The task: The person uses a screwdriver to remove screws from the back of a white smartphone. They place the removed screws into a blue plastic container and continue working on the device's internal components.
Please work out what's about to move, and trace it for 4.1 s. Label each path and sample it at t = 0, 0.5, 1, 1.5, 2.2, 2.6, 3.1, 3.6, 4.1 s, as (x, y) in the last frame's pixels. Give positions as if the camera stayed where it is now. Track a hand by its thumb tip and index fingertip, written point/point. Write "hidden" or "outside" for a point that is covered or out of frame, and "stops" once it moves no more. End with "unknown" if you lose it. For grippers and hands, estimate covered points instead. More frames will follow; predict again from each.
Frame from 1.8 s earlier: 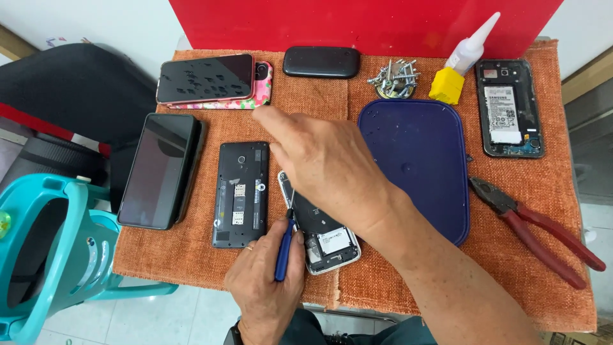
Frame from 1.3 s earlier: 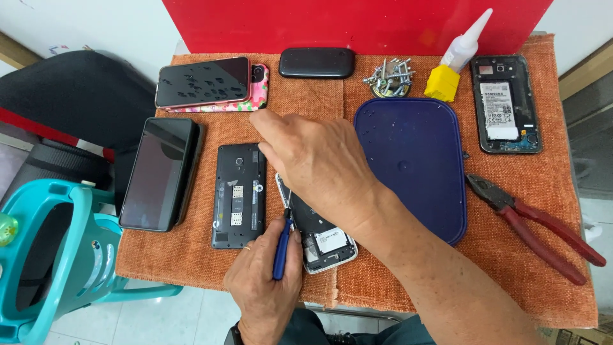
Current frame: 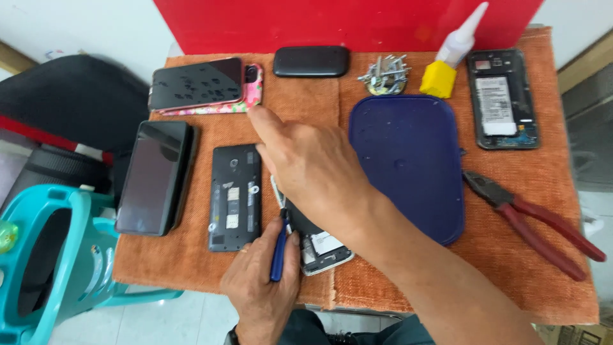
right hand: (263, 151)/(253, 109) (282, 164)/(233, 137) (276, 148)/(259, 125) (279, 159)/(232, 118) (269, 144)/(241, 116) (268, 138)/(243, 115) (278, 152)/(231, 123) (272, 135)/(255, 123) (278, 136)/(251, 117)

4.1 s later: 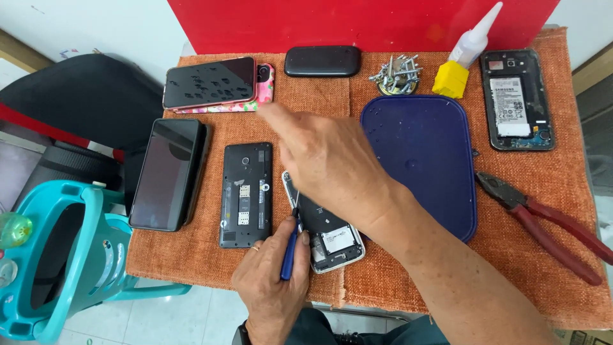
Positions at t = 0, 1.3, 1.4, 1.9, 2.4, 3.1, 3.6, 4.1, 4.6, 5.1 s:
blue-handled screwdriver: (292, 236) (281, 244) (282, 243) (293, 235) (292, 234) (291, 231) (295, 222) (294, 223) (297, 220) (298, 213)
left hand: (304, 234)/(291, 219) (293, 243)/(278, 233) (297, 242)/(281, 235) (303, 236)/(293, 226) (302, 236)/(294, 225) (299, 232)/(291, 222) (301, 227)/(289, 215) (295, 226)/(291, 216) (300, 224)/(293, 213) (301, 225)/(295, 212)
right hand: (292, 134)/(267, 115) (283, 158)/(237, 115) (282, 145)/(247, 108) (289, 150)/(245, 112) (289, 146)/(252, 110) (295, 147)/(255, 113) (291, 130)/(285, 108) (306, 129)/(275, 95) (289, 129)/(279, 108) (304, 131)/(273, 87)

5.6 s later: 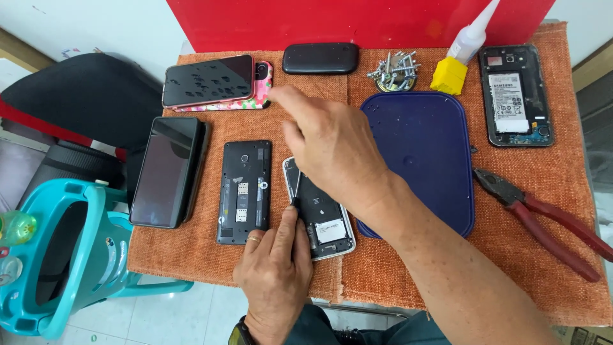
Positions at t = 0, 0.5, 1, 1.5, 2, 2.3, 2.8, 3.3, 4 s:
right hand: (292, 121)/(271, 97) (292, 128)/(261, 92) (289, 114)/(262, 95) (283, 125)/(257, 94) (296, 133)/(252, 94) (293, 120)/(262, 84) (293, 118)/(265, 82) stops

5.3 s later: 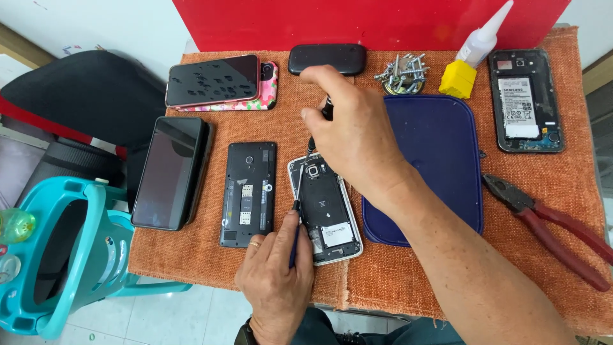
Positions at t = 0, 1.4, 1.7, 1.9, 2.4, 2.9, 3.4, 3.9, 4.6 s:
black precision screwdriver: (323, 118) (307, 138) hidden hidden hidden hidden hidden hidden hidden
right hand: (306, 109)/(300, 78) (292, 132)/(269, 92) (309, 133)/(269, 93) (308, 131)/(270, 91) (310, 132)/(273, 91) (310, 135)/(273, 94) (308, 135)/(274, 101) (314, 120)/(287, 83) (302, 121)/(280, 99)

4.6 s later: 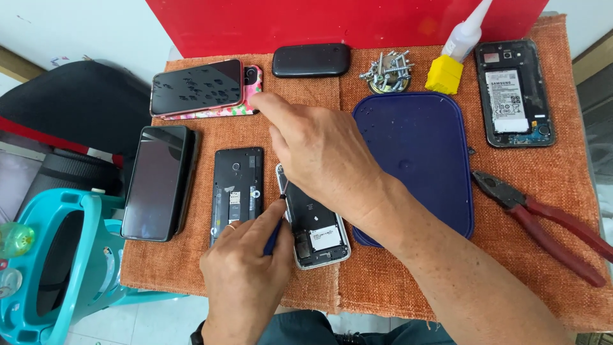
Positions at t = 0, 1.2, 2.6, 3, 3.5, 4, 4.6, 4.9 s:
blue-handled screwdriver: (282, 211) (295, 205) (294, 201) stops
left hand: (282, 220)/(282, 205) (307, 220)/(296, 209) (303, 218)/(292, 206) (303, 218)/(291, 205) (301, 216)/(291, 204) (302, 216)/(290, 203) stops
right hand: (280, 126)/(256, 105) (282, 122)/(249, 93) (287, 128)/(253, 95) (287, 128)/(253, 94) (262, 113)/(247, 97) (280, 127)/(239, 91) (282, 108)/(250, 84) (279, 106)/(252, 83)

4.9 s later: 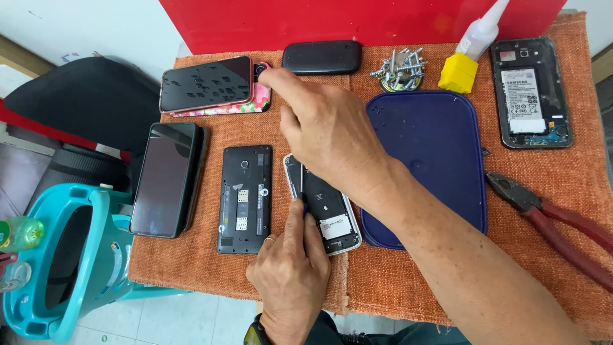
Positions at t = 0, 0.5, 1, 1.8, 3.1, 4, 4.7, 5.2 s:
blue-handled screwdriver: (303, 200) (300, 201) (299, 198) (300, 197) (300, 197) (383, 197) (418, 152) (347, 193)
black precision screwdriver: hidden (312, 105) (324, 119) (325, 120) (330, 116) (555, 93) (454, 117) (494, 87)
left hand: (308, 217)/(295, 200) (305, 217)/(291, 198) (306, 217)/(299, 202) (306, 215)/(302, 202) (306, 218)/(299, 202) (379, 221)/(381, 202) (412, 169)/(420, 146) (346, 210)/(339, 183)
right hand: (290, 105)/(264, 81) (303, 90)/(276, 62) (332, 93)/(313, 72) (340, 87)/(324, 81) (345, 86)/(328, 90) outside (445, 122)/(431, 111) (478, 78)/(462, 73)

